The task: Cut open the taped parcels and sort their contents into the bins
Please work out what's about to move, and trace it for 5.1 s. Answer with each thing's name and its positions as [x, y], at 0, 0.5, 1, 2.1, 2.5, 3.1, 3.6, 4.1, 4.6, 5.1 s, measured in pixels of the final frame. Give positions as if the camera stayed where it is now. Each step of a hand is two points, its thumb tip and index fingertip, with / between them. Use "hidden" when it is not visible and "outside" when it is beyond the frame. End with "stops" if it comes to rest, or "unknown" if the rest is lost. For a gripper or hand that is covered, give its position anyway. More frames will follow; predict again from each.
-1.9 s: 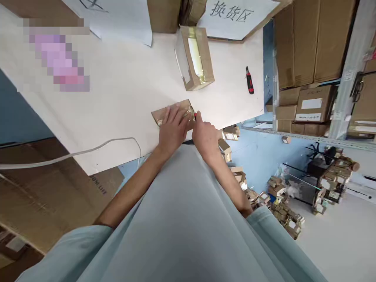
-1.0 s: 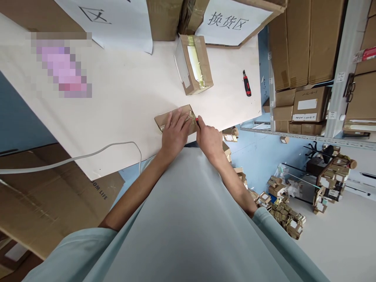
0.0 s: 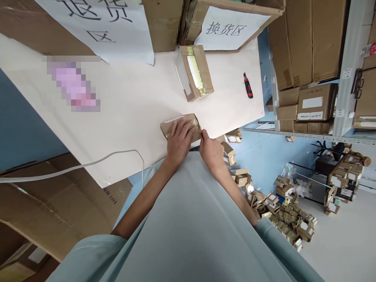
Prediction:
small taped cardboard parcel: [180, 129] [179, 130] [166, 139] [184, 127] [184, 125] [185, 125] [193, 126] stops
red and black utility knife: [202, 135] [207, 141] [194, 131] [179, 131] [178, 129] [189, 123] [214, 120] [218, 120] [218, 122] [222, 122]
left hand: [191, 132]/[198, 124] [189, 134]/[194, 126] [159, 152]/[153, 141] [170, 135]/[165, 127] [171, 135]/[165, 127] [172, 134]/[165, 127] [178, 132]/[171, 126] [181, 130]/[173, 125] stops
right hand: [203, 139]/[204, 131] [208, 143]/[206, 137] [189, 125]/[187, 126] [183, 132]/[175, 127] [185, 128]/[174, 126] [193, 125]/[187, 126] [226, 120]/[213, 118] [222, 120]/[215, 118] [230, 122]/[216, 121] [232, 123]/[221, 121]

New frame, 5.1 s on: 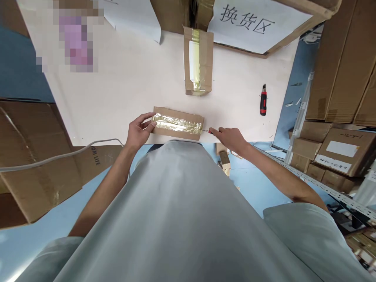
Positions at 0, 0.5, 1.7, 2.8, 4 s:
small taped cardboard parcel: [177, 125] [178, 124] [174, 123] [156, 123] [158, 125]
red and black utility knife: [211, 131] [204, 128] [79, 127] [38, 152] [62, 152]
left hand: [157, 122]/[155, 114] [158, 121]/[156, 114] [156, 127]/[157, 120] [146, 119]/[150, 112] [146, 117]/[149, 114]
right hand: [221, 136]/[211, 129] [215, 133]/[209, 128] [157, 119]/[158, 109] [144, 144]/[151, 130] [150, 153]/[152, 137]

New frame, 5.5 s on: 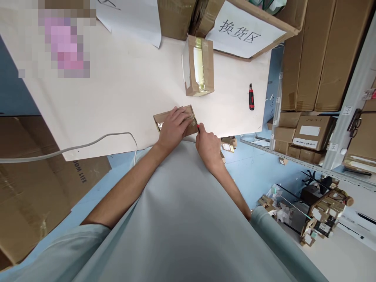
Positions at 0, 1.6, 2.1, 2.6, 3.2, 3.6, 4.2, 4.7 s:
small taped cardboard parcel: [176, 122] [149, 131] [175, 118] [176, 120] [176, 117] [170, 118] [171, 120] [175, 120]
red and black utility knife: [199, 129] [211, 133] stops
left hand: [188, 122]/[193, 121] [128, 145]/[129, 133] [149, 128]/[152, 121] [155, 118]/[151, 124] [157, 125]/[149, 123] [152, 123]/[140, 114] [149, 119]/[149, 110] [157, 120]/[149, 107]
right hand: [201, 134]/[201, 124] [186, 121]/[184, 120] unknown

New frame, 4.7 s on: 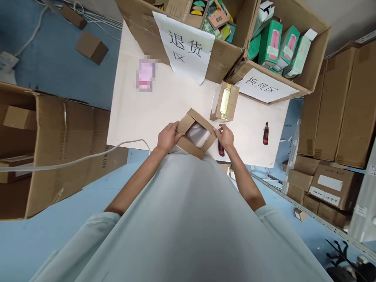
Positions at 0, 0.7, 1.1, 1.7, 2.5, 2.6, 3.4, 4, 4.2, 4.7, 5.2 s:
small taped cardboard parcel: [196, 135] [194, 131] [192, 127] [196, 124] [196, 124] [196, 124] [173, 123] [172, 116] stops
white foam wrapping sheet: [198, 136] [198, 136] [196, 128] [225, 123] [235, 141] [235, 144] [235, 144] [234, 143] [233, 141] [228, 138] [233, 142]
left hand: [182, 132]/[180, 122] [174, 125]/[178, 123] [198, 133]/[193, 129] [212, 121]/[209, 116] [226, 140]/[225, 135] [215, 128]/[214, 122] [150, 123]/[150, 121] [183, 125]/[181, 115] [217, 137]/[219, 132] [223, 148]/[223, 140] [226, 153]/[230, 147]
right hand: [215, 128]/[218, 127] [211, 137]/[212, 129] [208, 134]/[205, 124] [240, 136]/[224, 133] [237, 147]/[237, 146] [237, 147]/[238, 146] [194, 131]/[193, 129] [223, 145]/[225, 142] [229, 148]/[234, 147] [229, 144]/[228, 141] [256, 151]/[254, 146]

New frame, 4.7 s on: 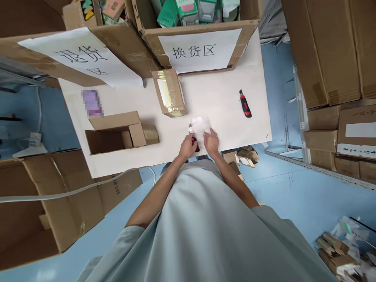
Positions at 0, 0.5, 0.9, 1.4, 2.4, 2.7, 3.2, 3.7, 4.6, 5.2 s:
white foam wrapping sheet: [201, 128] [211, 131] [209, 129] [202, 130] [198, 133] [197, 133] [198, 133] [197, 137] [185, 136] [178, 133]
small orange printed product box: hidden hidden hidden hidden [182, 136] [182, 136] [182, 134] [170, 133] [195, 136] [207, 128]
left hand: [196, 142]/[196, 133] [205, 145]/[209, 137] [204, 145]/[206, 134] [187, 139]/[185, 133] [179, 144]/[178, 139] [180, 143]/[174, 134] [188, 143]/[178, 131] [171, 143]/[170, 136] [187, 137]/[181, 135] [164, 136]/[162, 139]
right hand: [203, 134]/[203, 132] [236, 130]/[235, 125] [207, 134]/[210, 131] [197, 135]/[196, 137] [220, 133]/[220, 135] [219, 134]/[223, 135] [221, 133]/[223, 134] [222, 133]/[223, 135] [200, 137]/[202, 136] [211, 130]/[214, 130]

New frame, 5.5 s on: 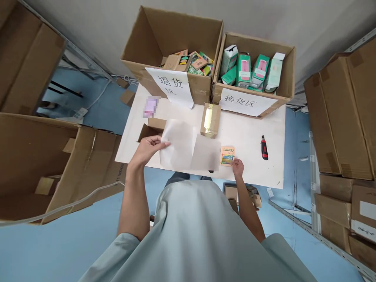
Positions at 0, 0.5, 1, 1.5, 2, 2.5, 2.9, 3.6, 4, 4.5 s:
small taped cardboard parcel: [152, 131] [152, 131] [152, 131] [152, 131] [152, 131] [152, 131] [159, 136] stops
white foam wrapping sheet: [187, 147] [173, 137] [171, 138] [163, 135] [166, 134] [167, 140] [159, 138] stops
small orange printed product box: [227, 155] [226, 157] [226, 157] [226, 157] [226, 157] [226, 157] [226, 157] [226, 156] [220, 138] [202, 119]
left hand: [171, 143]/[167, 142] [145, 130]/[144, 129] [151, 130]/[155, 127] [140, 131]/[150, 121] [147, 133]/[152, 132] [150, 137]/[159, 136] [165, 134]/[171, 133] [212, 155]/[213, 156] [214, 141]/[211, 139] [194, 125]/[195, 123]
right hand: [233, 158]/[233, 160] [183, 160]/[185, 150] [158, 136]/[168, 122] [149, 129]/[153, 123] [156, 135]/[157, 131] [162, 140]/[161, 138] [182, 140]/[182, 137] [226, 162]/[229, 162] [225, 144]/[223, 147] [209, 128]/[211, 124]

